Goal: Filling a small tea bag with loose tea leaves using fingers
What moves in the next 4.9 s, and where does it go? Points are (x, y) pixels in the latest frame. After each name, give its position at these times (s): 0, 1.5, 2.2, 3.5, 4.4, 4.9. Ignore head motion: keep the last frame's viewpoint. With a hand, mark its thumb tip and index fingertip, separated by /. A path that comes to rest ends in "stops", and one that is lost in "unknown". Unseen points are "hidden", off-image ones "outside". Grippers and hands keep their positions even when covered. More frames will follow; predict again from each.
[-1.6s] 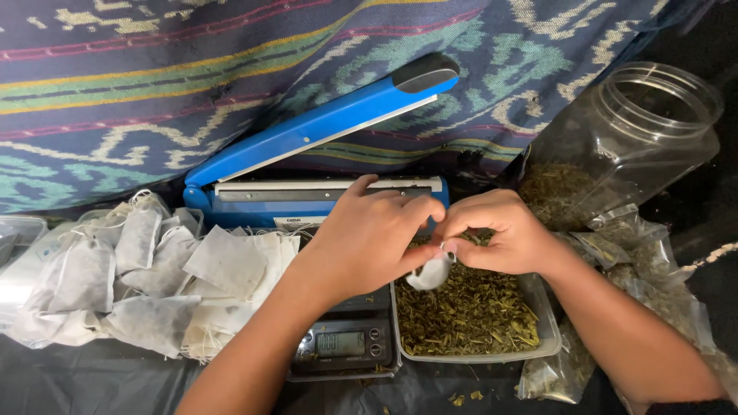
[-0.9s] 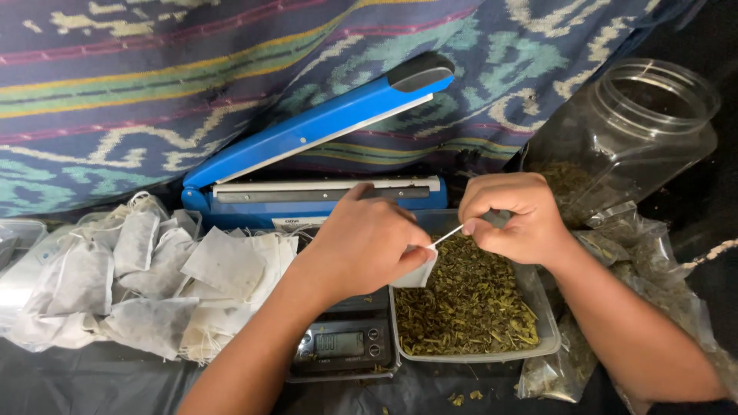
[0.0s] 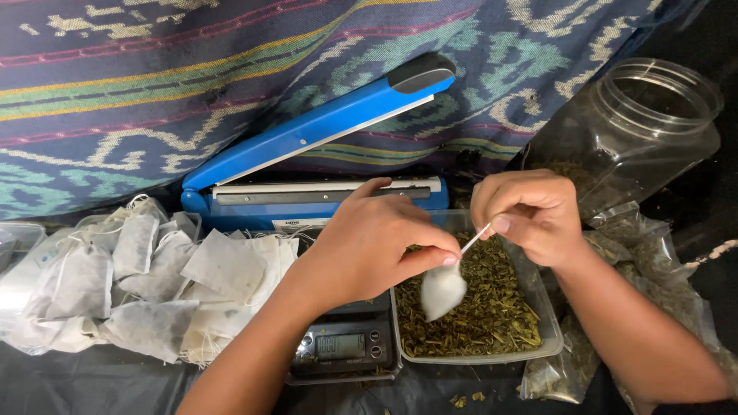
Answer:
filled white drawstring tea bag: (442, 290) (356, 221) (224, 213) (94, 270) stops
left hand: (452, 255)/(451, 264) (364, 194)/(360, 200) (227, 157)/(232, 161) (107, 194)/(110, 183) (194, 218)/(162, 189) (170, 215)/(166, 188)
right hand: (489, 221)/(487, 234) (513, 187)/(509, 206) (431, 256)/(427, 251) (433, 263)/(420, 247) stops

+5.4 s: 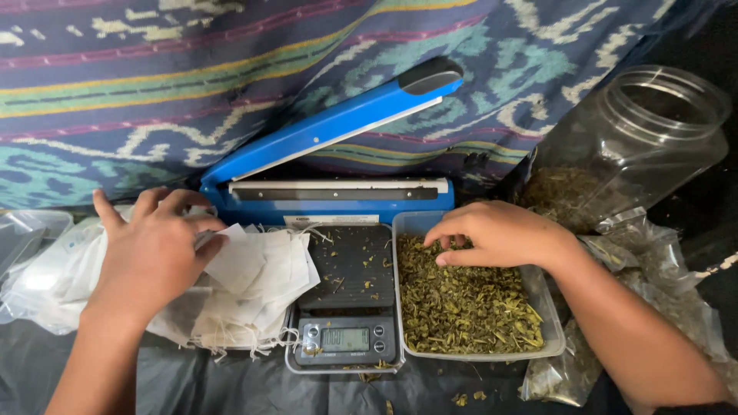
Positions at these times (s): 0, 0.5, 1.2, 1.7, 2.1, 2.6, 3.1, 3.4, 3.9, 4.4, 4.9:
flat white drawstring tea bag: (233, 258) (325, 195) (456, 197) (440, 211) (431, 209) (434, 213) (454, 248) (432, 235) (425, 219) (421, 224) (416, 232)
left hand: (222, 240)/(222, 237) (318, 182)/(301, 189) (427, 174)/(437, 137) (434, 190)/(430, 198) (433, 189)/(425, 192) (445, 215)/(462, 187) (430, 227)/(424, 228) (415, 204)/(414, 208) (404, 200)/(399, 213) (404, 208)/(391, 226) (402, 211)/(386, 231)
right hand: (440, 263)/(427, 247) (444, 251)/(430, 234) (469, 204)/(461, 206) (462, 209)/(461, 185) (457, 217)/(452, 197) (452, 216)/(451, 212) (451, 218)/(457, 219) (455, 216)/(442, 218) (467, 208)/(459, 212) (453, 269)/(458, 242) (461, 271)/(457, 244)

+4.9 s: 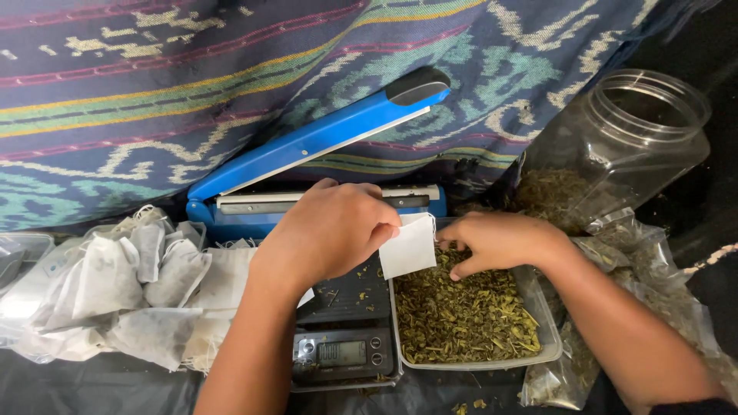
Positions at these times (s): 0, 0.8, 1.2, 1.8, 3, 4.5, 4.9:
flat white drawstring tea bag: (407, 246) (410, 253) (420, 266) (404, 247) stops
left hand: (391, 225)/(376, 245) (401, 236)/(386, 256) (418, 250)/(408, 261) (397, 227)/(385, 245) (400, 230)/(387, 248) (396, 225)/(386, 243) (397, 224)/(386, 242)
right hand: (454, 281)/(449, 253) (451, 238)/(441, 234) (446, 237)/(432, 217) (453, 282)/(435, 260) (449, 243)/(436, 238) (426, 300)/(426, 273) (444, 314)/(428, 305)

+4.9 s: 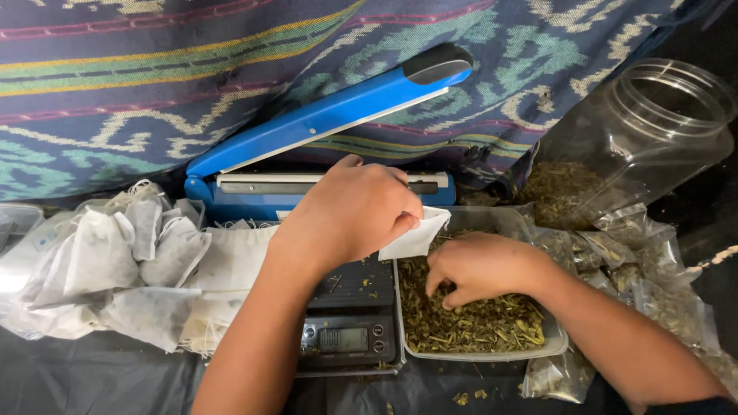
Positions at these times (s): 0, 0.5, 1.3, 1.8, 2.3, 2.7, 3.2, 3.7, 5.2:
flat white drawstring tea bag: (413, 234) (422, 247) (422, 249) (425, 243) (424, 247) (422, 240) (444, 224) (433, 225) (427, 239)
left hand: (408, 210)/(394, 229) (423, 227)/(414, 240) (431, 227)/(423, 237) (431, 218)/(421, 227) (436, 217)/(425, 223) (431, 210)/(416, 221) (454, 197)/(437, 204) (438, 198)/(427, 213) (437, 206)/(431, 225)
right hand: (449, 304)/(432, 295) (473, 216)/(452, 196) (457, 223)/(441, 209) (468, 213)/(455, 194) (456, 217)/(452, 212) (473, 216)/(466, 214) (471, 267)/(462, 246) (429, 260)/(442, 243) (471, 207)/(466, 171)

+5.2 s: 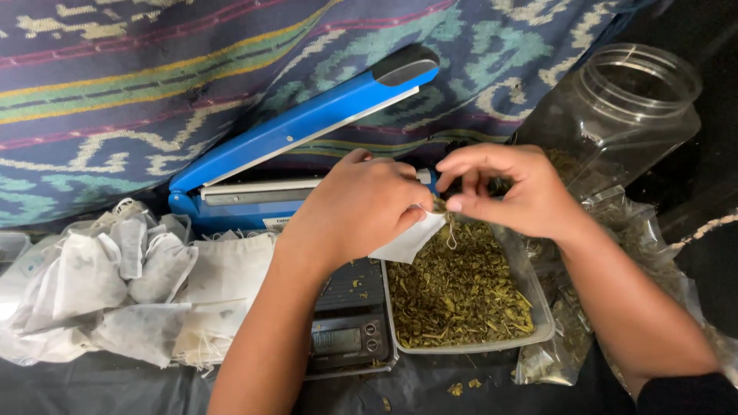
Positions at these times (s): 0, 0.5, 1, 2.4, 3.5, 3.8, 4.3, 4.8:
flat white drawstring tea bag: (408, 239) (411, 231) (407, 243) (395, 221) (400, 244) (396, 231) (401, 232) (400, 239)
left hand: (416, 206)/(411, 225) (414, 201)/(409, 223) (417, 203)/(410, 226) (398, 194)/(395, 211) (412, 210)/(403, 223) (403, 203)/(397, 214) (406, 206)/(400, 217) (413, 206)/(404, 216)
right hand: (449, 205)/(441, 170) (448, 228)/(445, 196) (443, 238)/(428, 216) (425, 293)/(391, 266) (446, 206)/(434, 177) (440, 209)/(420, 200) (439, 209)/(428, 209) (431, 254)/(407, 232)

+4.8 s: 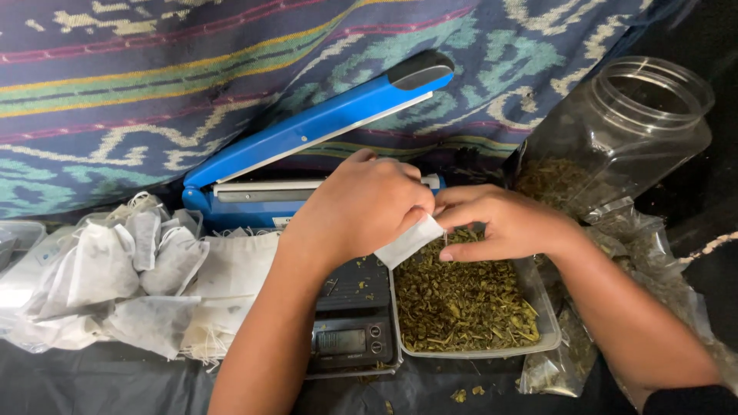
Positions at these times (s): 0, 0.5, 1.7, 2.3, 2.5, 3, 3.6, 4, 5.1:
flat white drawstring tea bag: (409, 241) (426, 228) (406, 225) (415, 241) (422, 241) (422, 236) (404, 222) (412, 228) (404, 220)
left hand: (423, 209)/(414, 219) (412, 210)/(408, 219) (398, 204)/(384, 217) (414, 217)/(400, 230) (421, 220)/(410, 234) (421, 217)/(413, 226) (397, 201)/(379, 214) (406, 207)/(393, 217) (395, 204)/(382, 212)
right hand: (439, 257)/(416, 235) (453, 211)/(438, 212) (438, 238)/(430, 232) (446, 204)/(430, 194) (454, 201)/(438, 192) (450, 213)/(440, 204) (443, 285)/(426, 263) (445, 262)/(438, 249) (456, 280)/(436, 254)

